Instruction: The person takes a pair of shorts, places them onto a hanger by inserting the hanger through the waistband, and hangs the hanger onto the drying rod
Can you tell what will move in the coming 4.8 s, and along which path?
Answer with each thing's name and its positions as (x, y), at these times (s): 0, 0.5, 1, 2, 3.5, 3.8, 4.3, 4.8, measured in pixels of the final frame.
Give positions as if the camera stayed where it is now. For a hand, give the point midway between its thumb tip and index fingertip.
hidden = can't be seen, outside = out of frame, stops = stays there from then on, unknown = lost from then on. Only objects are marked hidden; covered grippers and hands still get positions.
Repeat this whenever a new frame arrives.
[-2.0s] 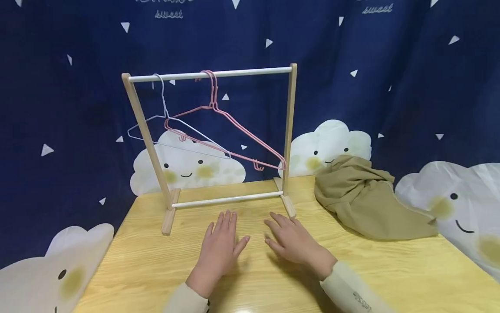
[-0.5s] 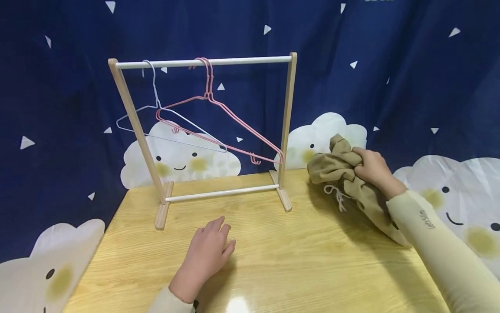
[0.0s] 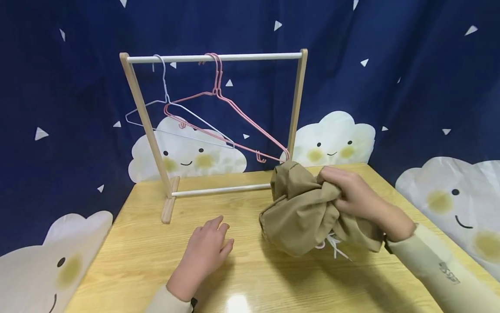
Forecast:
khaki drawstring shorts: (312, 211) (266, 254) (272, 254) (257, 235) (239, 233) (229, 228) (225, 233) (229, 225)
left hand: (232, 234) (212, 231) (229, 232) (188, 207) (204, 210) (158, 220) (151, 231) (169, 233)
right hand: (330, 189) (277, 244) unknown

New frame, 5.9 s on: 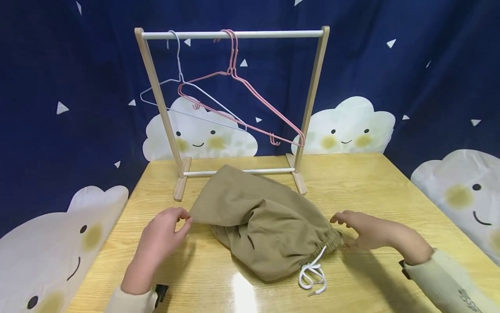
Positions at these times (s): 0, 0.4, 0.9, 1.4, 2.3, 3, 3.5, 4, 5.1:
khaki drawstring shorts: (266, 223) (263, 222) (250, 202) (246, 202) (243, 211) (244, 216) (248, 217) (252, 213) (258, 214)
left hand: (194, 220) (202, 225) (201, 223) (215, 221) (211, 191) (237, 236) (234, 254) (211, 209) (215, 208)
right hand: (335, 229) (321, 208) (298, 155) (295, 153) (307, 180) (315, 192) (319, 194) (313, 197) (328, 187)

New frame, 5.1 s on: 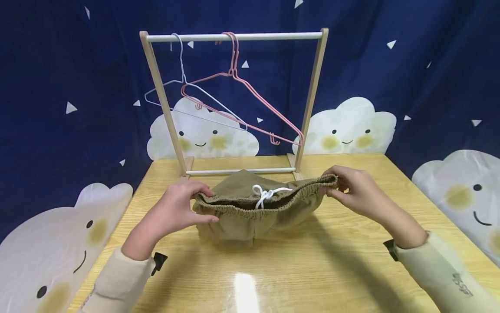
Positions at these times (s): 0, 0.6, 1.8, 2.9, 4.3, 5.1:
khaki drawstring shorts: (258, 211) (260, 174) (257, 212) (256, 228) (259, 225) (262, 226)
left hand: (215, 205) (188, 150) (188, 184) (199, 216) (206, 214) (209, 173)
right hand: (325, 186) (339, 135) (330, 182) (321, 214) (319, 189) (320, 199)

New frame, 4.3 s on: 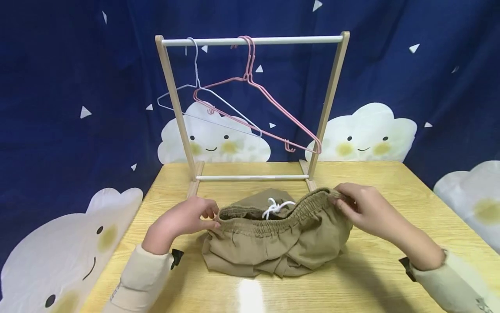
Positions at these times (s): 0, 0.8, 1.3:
left hand: (218, 222) (222, 180) unknown
right hand: (339, 200) (340, 210) unknown

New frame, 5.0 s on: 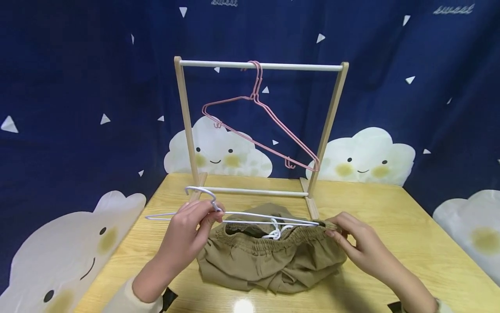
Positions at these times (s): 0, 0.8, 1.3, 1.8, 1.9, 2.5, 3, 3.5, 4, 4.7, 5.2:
khaki drawstring shorts: (271, 254) (276, 258) (277, 259) (272, 258) (272, 258) (271, 258) (271, 257) (284, 257) (286, 258) (282, 254) (281, 253)
pale blue-white wire hanger: (222, 216) (263, 226) (266, 229) (278, 229) (279, 229) (281, 229) (282, 228) (311, 207) (316, 210) (318, 214) (320, 213)
left hand: (226, 215) (266, 224) (272, 227) (256, 217) (256, 217) (259, 217) (257, 215) (215, 199) (240, 242) (224, 226) (219, 219)
right hand: (328, 232) (306, 230) (306, 229) (317, 226) (316, 226) (316, 227) (315, 225) (342, 212) (347, 215) (349, 215) (350, 213)

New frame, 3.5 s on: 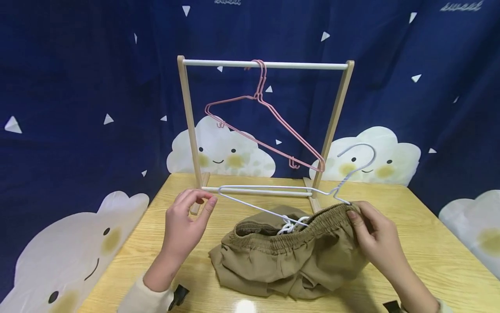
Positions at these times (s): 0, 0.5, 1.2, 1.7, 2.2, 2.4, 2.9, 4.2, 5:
pale blue-white wire hanger: (316, 208) (321, 210) (323, 214) (326, 214) (311, 227) (289, 239) (308, 225) (280, 214) (293, 218)
left hand: (219, 199) (244, 243) (228, 226) (224, 219) (234, 223) (250, 228) (238, 227) (225, 217) (215, 217)
right hand: (348, 212) (353, 216) (355, 216) (357, 213) (343, 221) (326, 228) (342, 220) (358, 221) (354, 231)

